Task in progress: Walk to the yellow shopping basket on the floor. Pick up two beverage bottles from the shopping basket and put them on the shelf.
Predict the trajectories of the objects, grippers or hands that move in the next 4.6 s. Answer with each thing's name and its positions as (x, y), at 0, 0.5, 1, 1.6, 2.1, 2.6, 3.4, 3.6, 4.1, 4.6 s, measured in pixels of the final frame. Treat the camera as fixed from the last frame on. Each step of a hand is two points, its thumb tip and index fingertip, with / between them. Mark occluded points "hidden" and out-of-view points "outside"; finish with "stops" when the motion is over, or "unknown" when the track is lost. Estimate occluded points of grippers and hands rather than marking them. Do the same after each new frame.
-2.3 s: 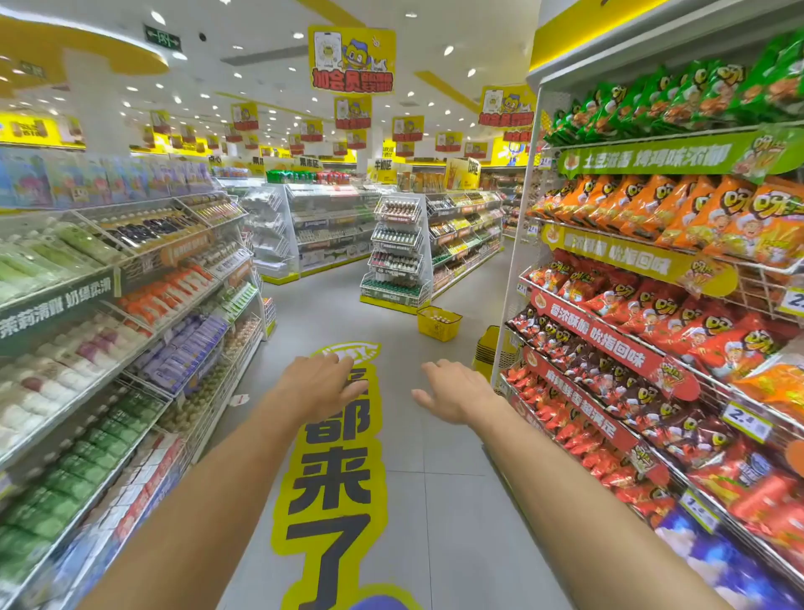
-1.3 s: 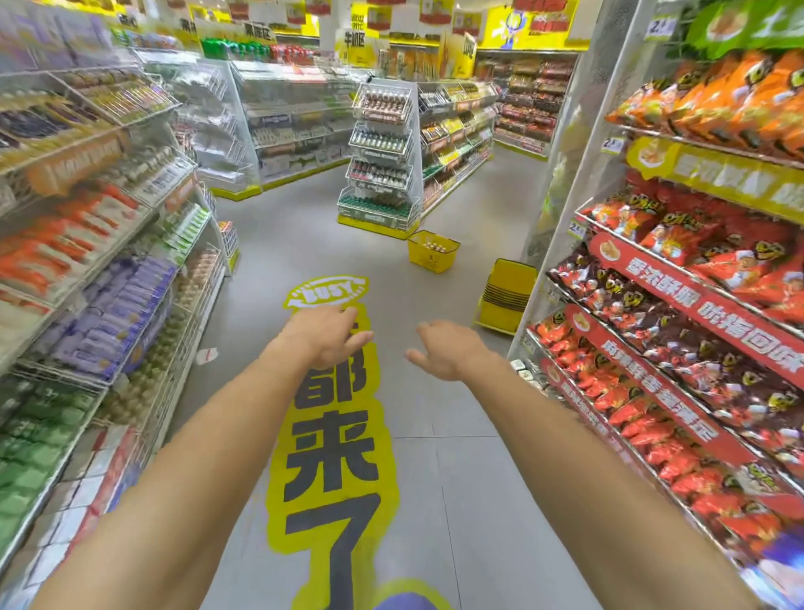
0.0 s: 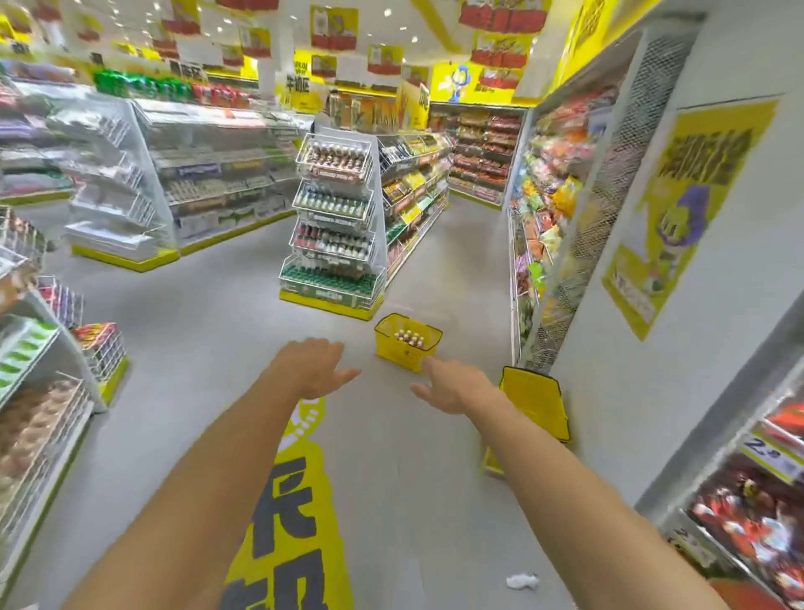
left hand: (356, 368)/(333, 354) (364, 303)/(350, 299) (374, 240)/(363, 240) (381, 212)/(373, 213) (408, 220)/(403, 220) (423, 235)/(420, 237) (404, 298)/(399, 301) (401, 317)/(398, 319) (396, 335)/(395, 335) (401, 333)/(400, 333)
right hand: (415, 385)/(429, 371) (396, 304)/(408, 301) (394, 249)/(402, 249) (394, 222)/(402, 223) (417, 228)/(424, 231) (430, 244)/(436, 249) (420, 310)/(424, 316) (418, 328)/(423, 333) (417, 342)/(422, 345) (417, 342)/(420, 344)

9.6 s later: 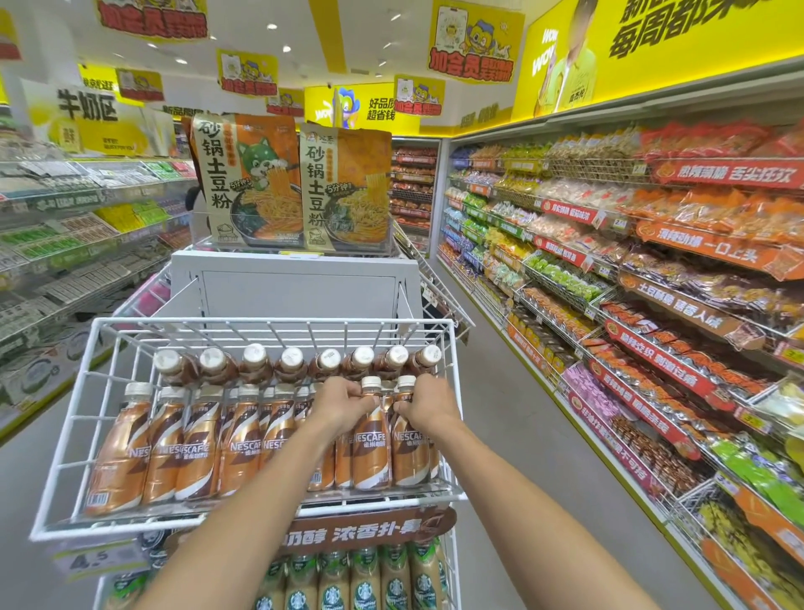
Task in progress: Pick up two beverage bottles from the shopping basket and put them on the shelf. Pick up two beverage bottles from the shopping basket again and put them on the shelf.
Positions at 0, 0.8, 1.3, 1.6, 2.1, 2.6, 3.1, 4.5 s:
left hand: (382, 398)/(368, 405) (415, 572)/(388, 483) outside outside outside outside outside outside
right hand: (399, 404)/(418, 407) (449, 557)/(457, 475) outside outside outside outside outside outside

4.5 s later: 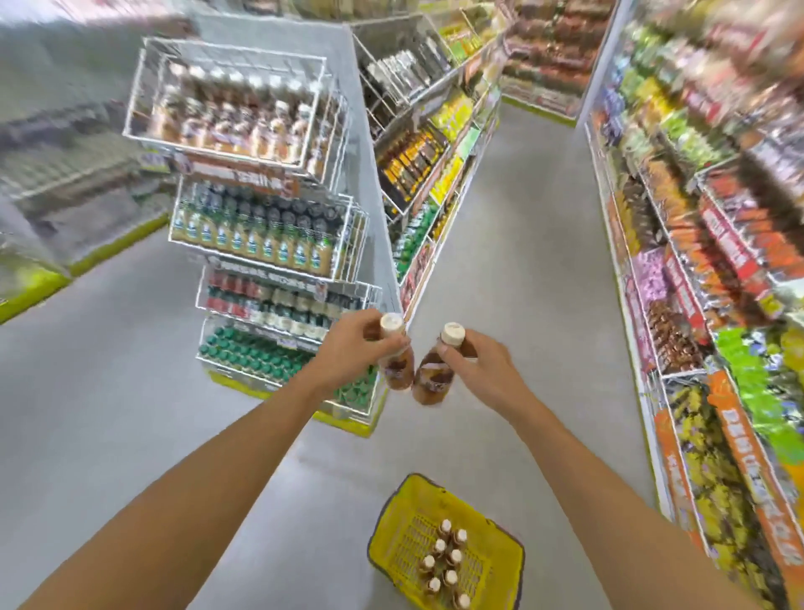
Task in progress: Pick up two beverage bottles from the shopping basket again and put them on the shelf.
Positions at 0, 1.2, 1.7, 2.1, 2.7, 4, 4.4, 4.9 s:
brown Nescafe coffee bottle: (396, 353) outside (85, 132) (181, 104) (230, 128) (237, 133) (237, 133) (223, 124)
brown Nescafe coffee bottle: (437, 367) outside (99, 126) (201, 108) (248, 130) (256, 137) (253, 133) (242, 127)
left hand: (404, 340)/(391, 339) outside (85, 95)/(85, 110) (186, 74)/(179, 81) (238, 95)/(225, 101) (250, 106)/(226, 104) (239, 95)/(239, 102) (162, 131)/(181, 119)
right hand: (441, 351)/(443, 353) outside (78, 89)/(104, 113) (193, 75)/(206, 93) (241, 99)/(251, 110) (253, 109)/(255, 108) (247, 96)/(254, 103) (159, 122)/(192, 108)

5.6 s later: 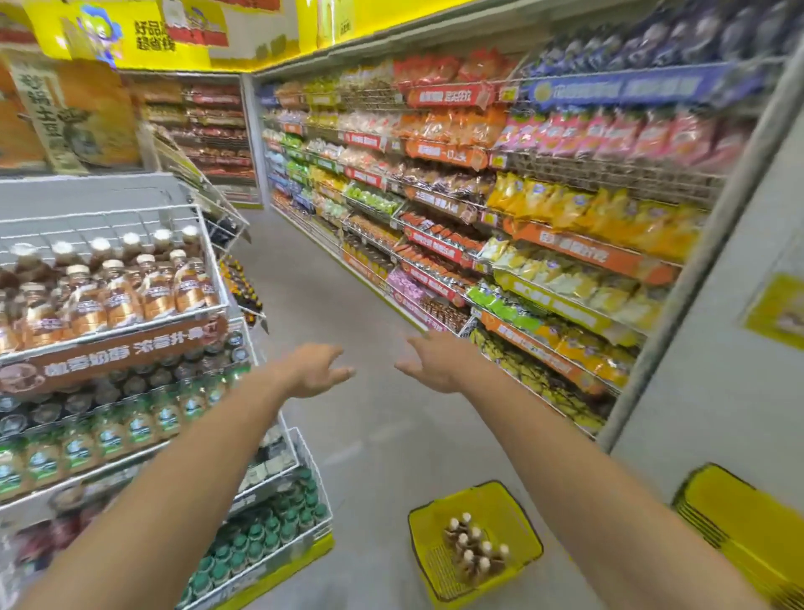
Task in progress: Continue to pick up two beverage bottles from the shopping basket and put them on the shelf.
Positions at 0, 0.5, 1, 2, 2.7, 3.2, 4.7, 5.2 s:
brown Nescafe coffee bottle: (462, 545) (462, 545) (462, 545) (462, 545) (474, 554) (470, 538) (184, 460) outside
brown Nescafe coffee bottle: (500, 555) (500, 555) (500, 555) (500, 555) (501, 552) (503, 524) (227, 426) (21, 309)
left hand: (355, 368)/(341, 348) (554, 407)/(531, 389) (515, 407)/(496, 406) (478, 541)/(468, 551) (476, 558)/(471, 555) (468, 540)/(466, 539) (174, 418)/(155, 420) outside
right hand: (397, 359)/(412, 338) (586, 396)/(591, 381) (544, 406)/(545, 395) (514, 526)/(512, 520) (501, 554)/(500, 551) (500, 521)/(502, 521) (194, 402)/(199, 401) outside

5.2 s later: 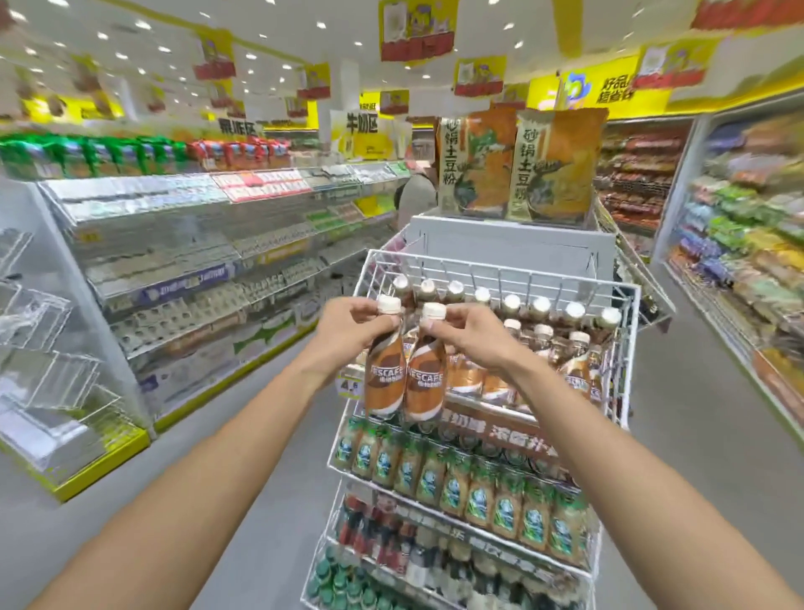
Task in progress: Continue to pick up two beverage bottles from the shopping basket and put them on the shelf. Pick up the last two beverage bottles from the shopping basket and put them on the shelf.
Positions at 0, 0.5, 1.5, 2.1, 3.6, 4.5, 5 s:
brown Nescafe coffee bottle: (384, 362) (412, 339) (420, 349) (418, 348) hidden hidden hidden
brown Nescafe coffee bottle: (427, 366) (437, 343) (444, 352) (442, 351) hidden hidden hidden
left hand: (397, 319)/(392, 320) (422, 308)/(421, 306) (431, 313)/(427, 323) (429, 310)/(423, 319) outside outside outside
right hand: (420, 320)/(424, 333) (431, 307)/(440, 318) (444, 319)/(457, 328) (452, 312)/(465, 318) unknown

